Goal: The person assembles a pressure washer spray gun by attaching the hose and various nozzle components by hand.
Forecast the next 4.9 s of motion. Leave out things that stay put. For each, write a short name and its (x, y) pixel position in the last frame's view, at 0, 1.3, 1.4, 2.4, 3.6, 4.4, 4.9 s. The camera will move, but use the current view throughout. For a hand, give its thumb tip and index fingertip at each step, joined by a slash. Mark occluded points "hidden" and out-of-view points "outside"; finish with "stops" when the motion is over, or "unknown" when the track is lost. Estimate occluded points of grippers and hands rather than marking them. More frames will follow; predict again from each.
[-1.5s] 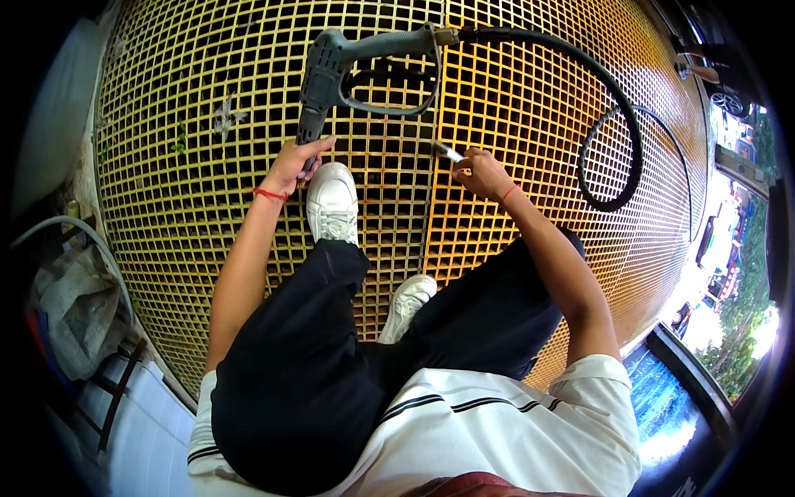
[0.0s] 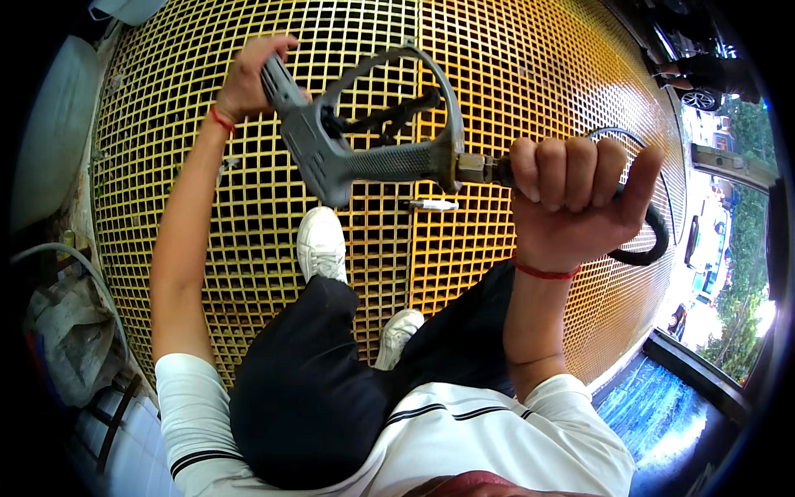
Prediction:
gray pressure washer spray gun: (342, 152) (373, 166) (373, 166) outside outside outside hidden
black pressure hose: (651, 217) (720, 159) (736, 158) (748, 313) hidden hidden (702, 277)
left hand: (309, 91)/(297, 42) (331, 129)/(313, 108) (338, 127)/(324, 106) unknown
right hand: (659, 148)/(606, 206) (612, 20)/(586, 115) (646, 27)/(615, 122) unknown

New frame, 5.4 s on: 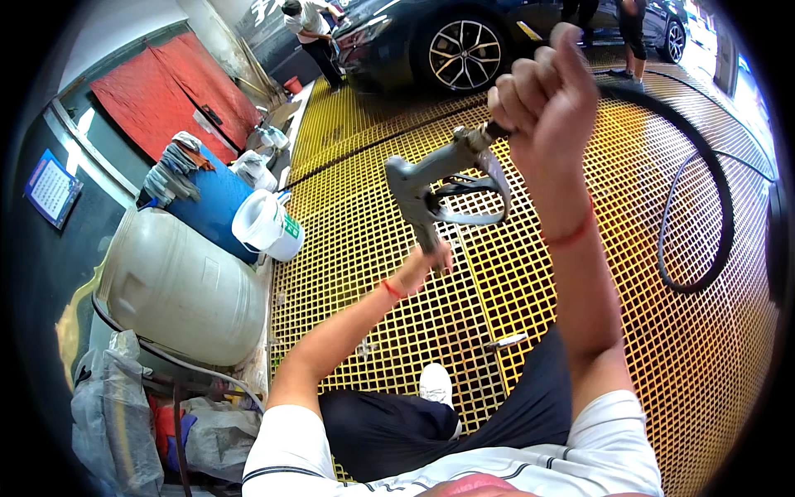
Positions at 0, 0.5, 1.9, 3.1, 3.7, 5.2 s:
gray pressure washer spray gun: (425, 181) (331, 212) (388, 253) (414, 226) (369, 265) (410, 298)
black pressure hose: (689, 130) (597, 280) (667, 184) (630, 140) (606, 272) (594, 263)
left hand: (435, 243)/(433, 251) (255, 157)/(264, 147) (412, 244)/(408, 237) (419, 311)/(412, 314) (338, 216)/(325, 195) (385, 264)/(381, 242)
right hand: (572, 43)/(558, 104) (535, 207)/(516, 248) (579, 105)/(564, 180) (505, 100)/(506, 132) (525, 210)/(501, 265) (549, 213)/(531, 264)

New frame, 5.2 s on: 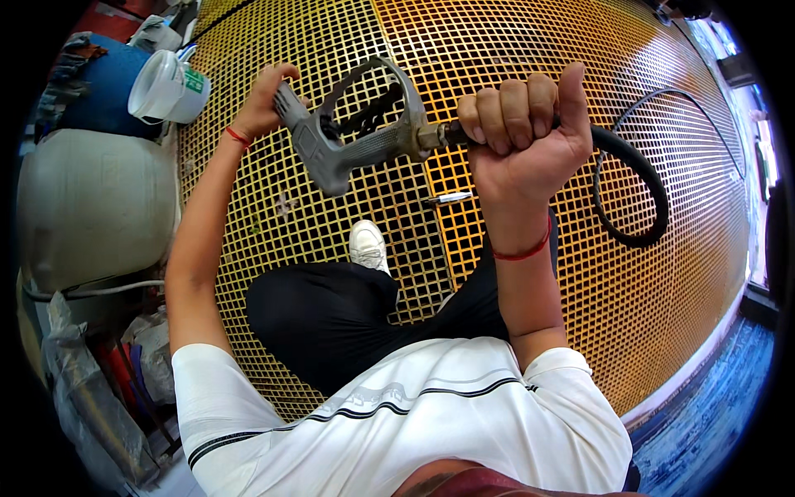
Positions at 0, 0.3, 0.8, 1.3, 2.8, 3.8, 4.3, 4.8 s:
gray pressure washer spray gun: (340, 144) (349, 120) (281, 138) (224, 135) (286, 177) (184, 210) (227, 222) (255, 191)
black pressure hose: (642, 169) (633, 178) (575, 185) (450, 55) (350, 206) (366, 164) (374, 202) (375, 205)
small white-handled tool: (448, 198) (448, 198) (448, 198) (448, 198) (448, 198) (448, 198) (451, 203) (272, 182)
left hand: (308, 103)/(303, 74) (311, 123)/(327, 119) (228, 68)/(239, 67) (175, 172)/(194, 154) (275, 169)/(293, 160) (188, 200)/(174, 184) (222, 213)/(224, 205) (228, 182)/(235, 175)
right hand: (591, 73)/(549, 130) (607, 90)/(561, 139) (532, 100)/(497, 154) (364, 10)/(355, 68) (304, 182)/(323, 204) (291, 190)/(301, 205) (464, 204)/(461, 195) (295, 177)/(296, 173)

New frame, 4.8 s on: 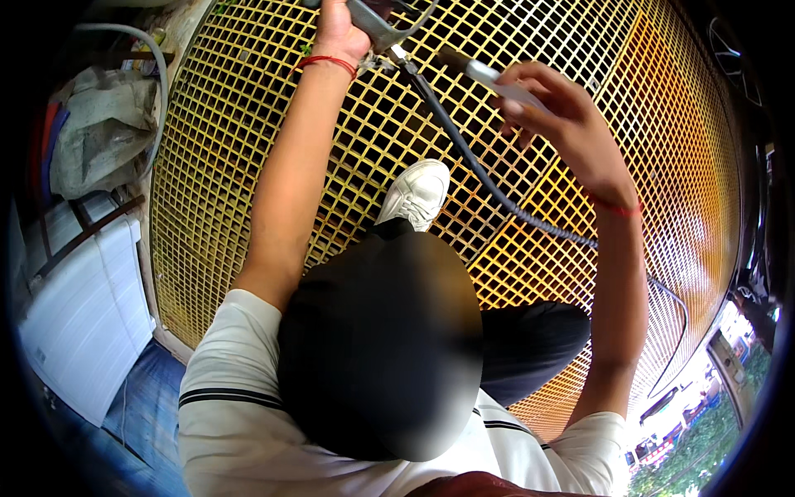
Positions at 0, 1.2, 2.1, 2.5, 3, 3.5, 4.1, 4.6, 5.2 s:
gray pressure washer spray gun: (375, 17) (395, 37) (390, 21) (381, 14) (368, 3) outside outside (433, 33) (388, 34)
black pressure hose: (491, 186) (482, 206) (472, 203) (471, 204) (476, 213) (476, 215) (555, 265) (549, 285) (526, 275)
small white-handled tool: (491, 78) (446, 73) (444, 84) (465, 81) (544, 136) (555, 133) (565, 143) stops
left hand: outside outside outside outside outside outside outside outside outside/(390, 1)
right hand: (508, 103)/(500, 89) (488, 26)/(467, 73) (473, 42)/(455, 90) (496, 49)/(476, 86) (524, 151)/(525, 145) (539, 146)/(549, 134) (421, 128)/(433, 154) (448, 169)/(452, 205) (418, 157)/(427, 177)

